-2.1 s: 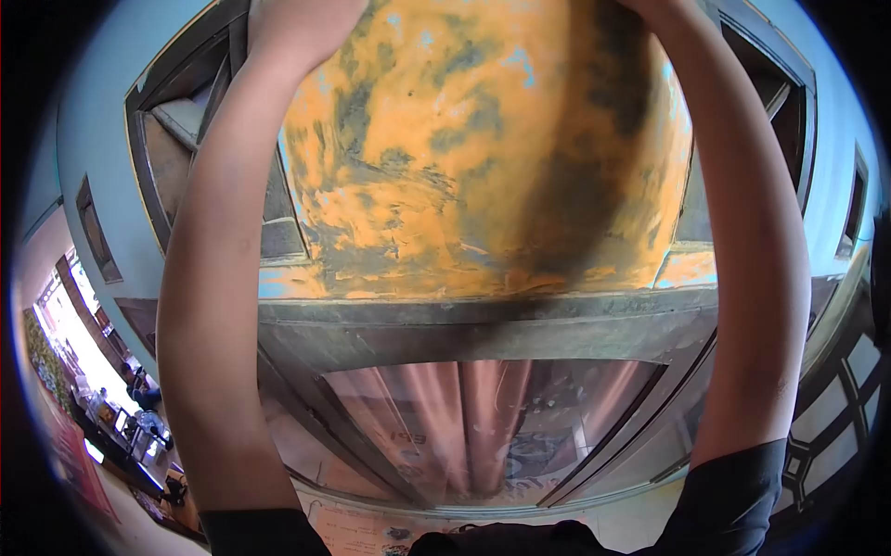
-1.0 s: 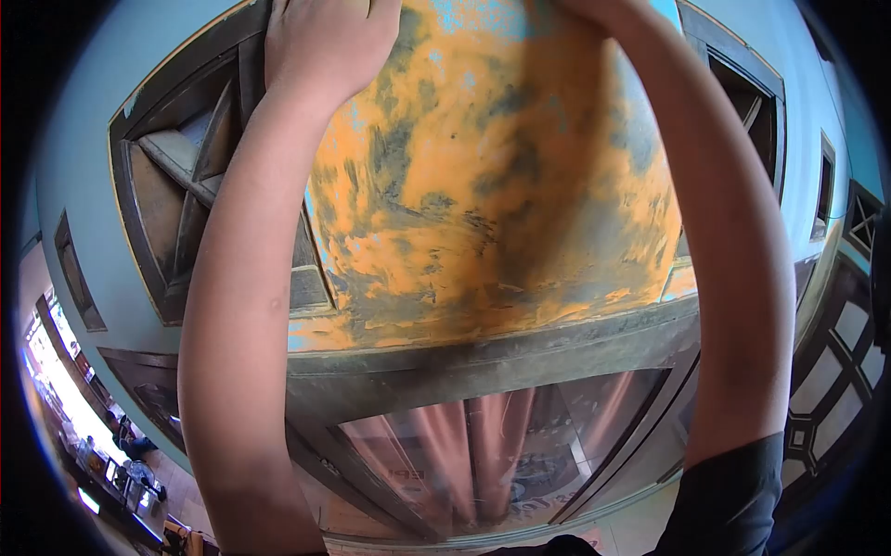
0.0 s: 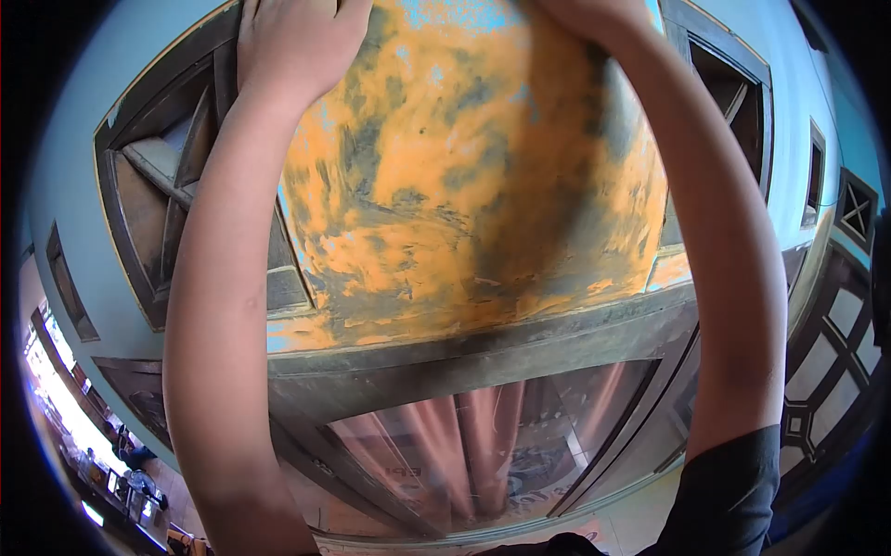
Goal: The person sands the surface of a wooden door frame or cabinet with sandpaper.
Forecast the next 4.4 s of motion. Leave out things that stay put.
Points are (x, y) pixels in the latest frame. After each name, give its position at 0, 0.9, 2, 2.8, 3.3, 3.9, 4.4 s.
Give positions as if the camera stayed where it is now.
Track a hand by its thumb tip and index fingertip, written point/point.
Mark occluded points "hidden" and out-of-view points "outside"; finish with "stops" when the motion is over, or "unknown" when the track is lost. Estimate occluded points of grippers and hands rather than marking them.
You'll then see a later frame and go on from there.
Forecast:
left hand: outside outside outside (591, 36)/outside outside (495, 23)/outside outside

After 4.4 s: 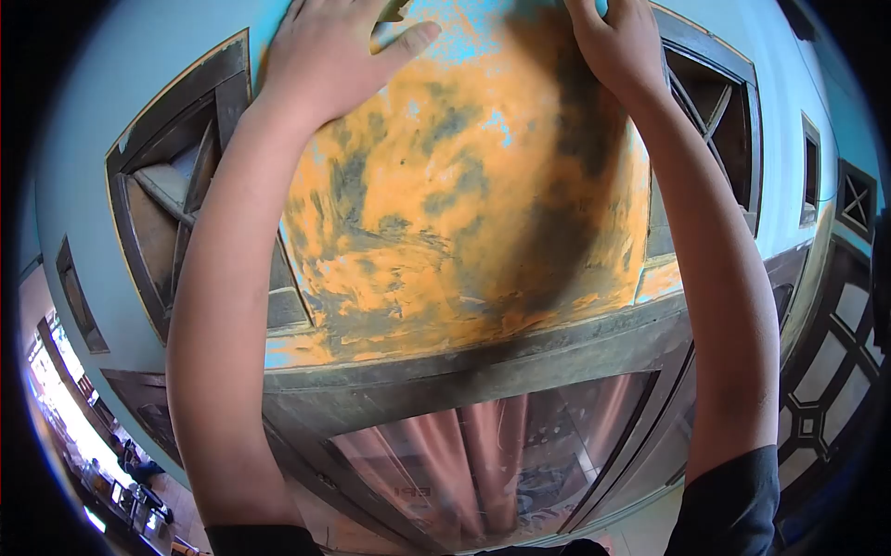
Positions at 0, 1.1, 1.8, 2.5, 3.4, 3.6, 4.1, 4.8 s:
folded yellowish sandpaper sheet: (387, 8) hidden outside (486, 28) (468, 4) outside (445, 4) outside
left hand: (444, 31)/outside outside (460, 27)/outside (471, 85)/(464, 72) (363, 41)/outside (357, 36)/outside (333, 32)/outside (338, 29)/outside
right hand: outside outside outside outside (423, 12)/outside outside (387, 19)/outside (421, 7)/outside

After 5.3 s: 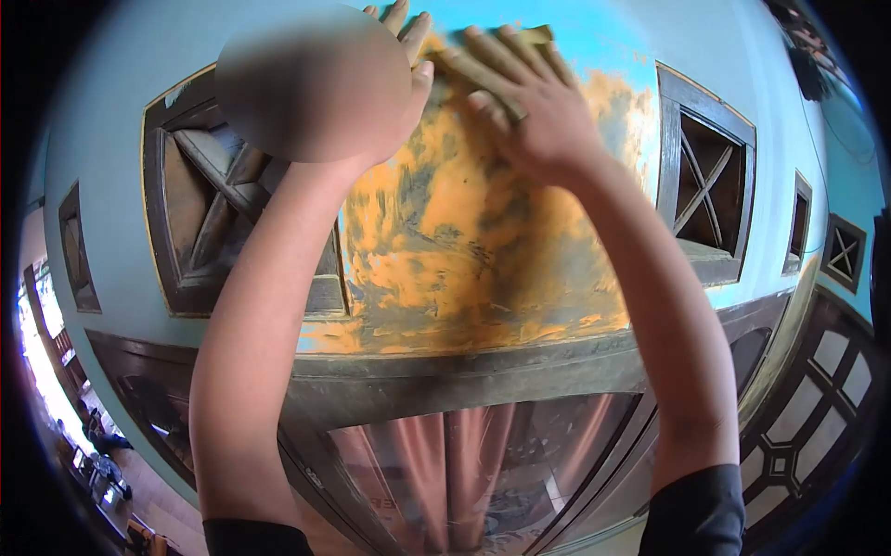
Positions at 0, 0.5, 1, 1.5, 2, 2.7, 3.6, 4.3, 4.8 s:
folded yellowish sandpaper sheet: (512, 72) (615, 61) (561, 76) (542, 71) (606, 72) (582, 78) (580, 66) (609, 50) (542, 95)
left hand: (420, 63)/(421, 13) (411, 83)/(418, 29) (413, 84)/(417, 29) (411, 85)/(417, 30) (411, 85)/(415, 31) (419, 132)/(416, 70) (421, 140)/(421, 76) (429, 92)/(426, 35) (466, 317)/(465, 256)
right hand: (481, 84)/(465, 36) (558, 59)/(561, 17) (520, 99)/(506, 47) (522, 95)/(502, 48) (556, 90)/(547, 43) (538, 103)/(526, 54) (542, 86)/(536, 40) (575, 50)/(566, 12) (505, 133)/(489, 80)

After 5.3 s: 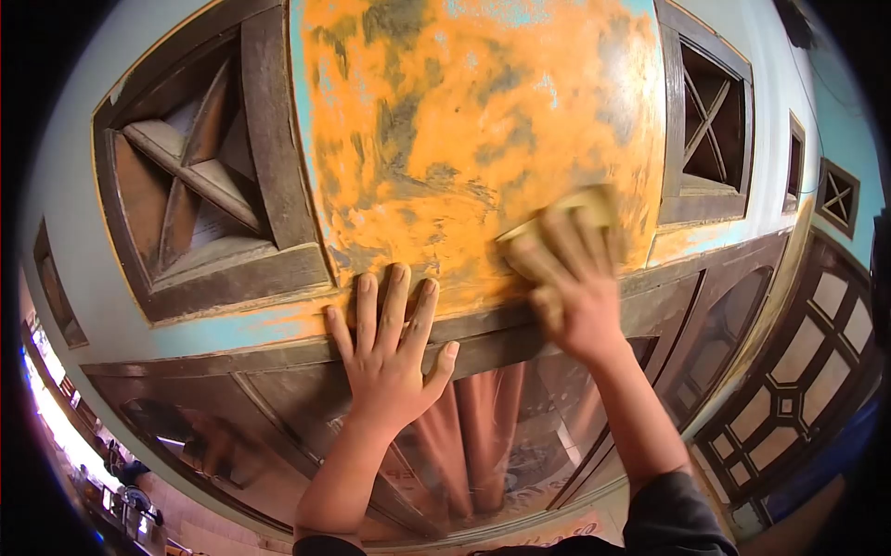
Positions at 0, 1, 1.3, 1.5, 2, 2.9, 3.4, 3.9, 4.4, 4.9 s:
folded yellowish sandpaper sheet: (562, 236) (695, 254) (697, 250) (655, 268) (706, 244) (713, 252) (673, 273) (705, 253) (703, 255) (733, 243)
left hand: (448, 345)/(422, 284) (448, 331)/(398, 283) (482, 320)/(428, 269) (561, 313)/(532, 247) (589, 313)/(558, 259) (584, 310)/(560, 251) (583, 309)/(560, 249) (589, 308)/(568, 246) (584, 307)/(561, 248) (581, 305)/(555, 246)
right hand: (543, 276)/(533, 226) (661, 277)/(662, 246) (665, 275)/(668, 243) (639, 293)/(643, 258) (669, 264)/(681, 231) (685, 272)/(687, 244) (663, 293)/(664, 263) (679, 275)/(683, 247) (690, 272)/(693, 244) (708, 257)/(714, 231)

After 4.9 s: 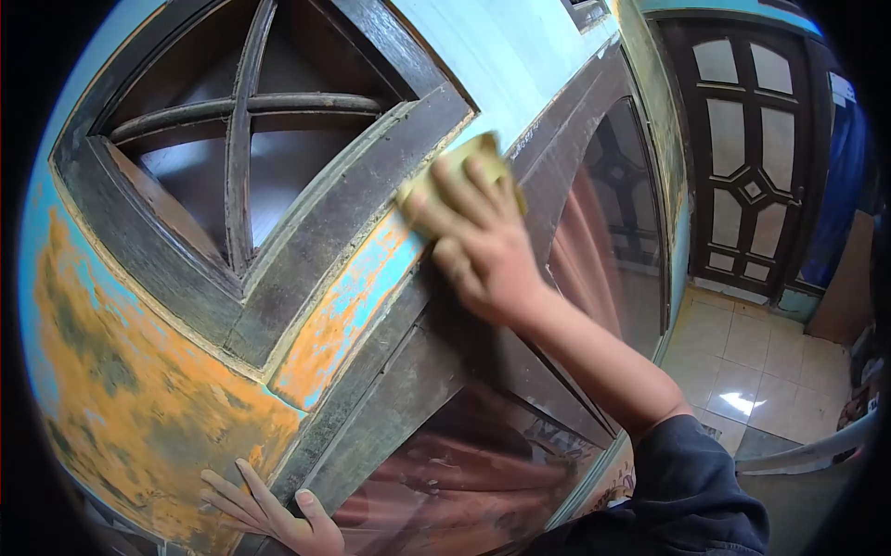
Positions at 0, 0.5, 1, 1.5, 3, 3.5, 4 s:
folded yellowish sandpaper sheet: (461, 190) (447, 234) (492, 162) (377, 323) (176, 506) (134, 506) (125, 507)
left hand: (291, 487)/(227, 461) (291, 483)/(225, 458) (301, 485)/(230, 458) (309, 503)/(246, 474) outside outside unknown
right hand: (430, 260)/(402, 218) (442, 280)/(410, 246) (461, 219)/(443, 177) (385, 362)/(350, 327) (213, 534)/(189, 523) (172, 534)/(143, 516) (183, 551)/(146, 522)

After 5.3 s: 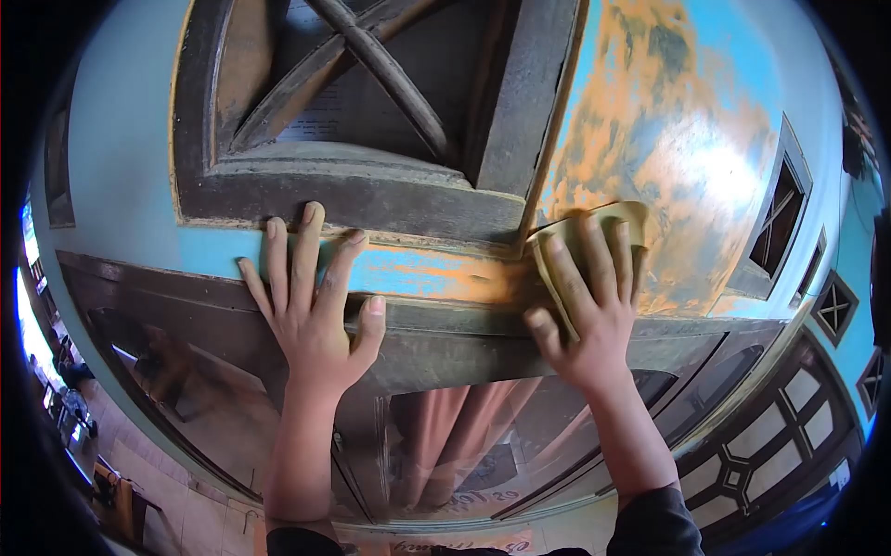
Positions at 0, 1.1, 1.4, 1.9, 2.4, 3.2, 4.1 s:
folded yellowish sandpaper sheet: (590, 261) (542, 241) (546, 233) (527, 254) (506, 279) (523, 239) (653, 246)
left hand: (371, 293)/(352, 234) (395, 303)/(350, 233) (401, 308)/(346, 231) (421, 329)/(351, 229) (422, 329)/(351, 227) (423, 328)/(349, 227) (477, 346)/(451, 259)
right hand: (506, 322)/(522, 254) (474, 320)/(459, 254) (480, 320)/(461, 250) (479, 324)/(468, 254) (470, 341)/(452, 276) (463, 341)/(445, 256) (595, 311)/(608, 237)

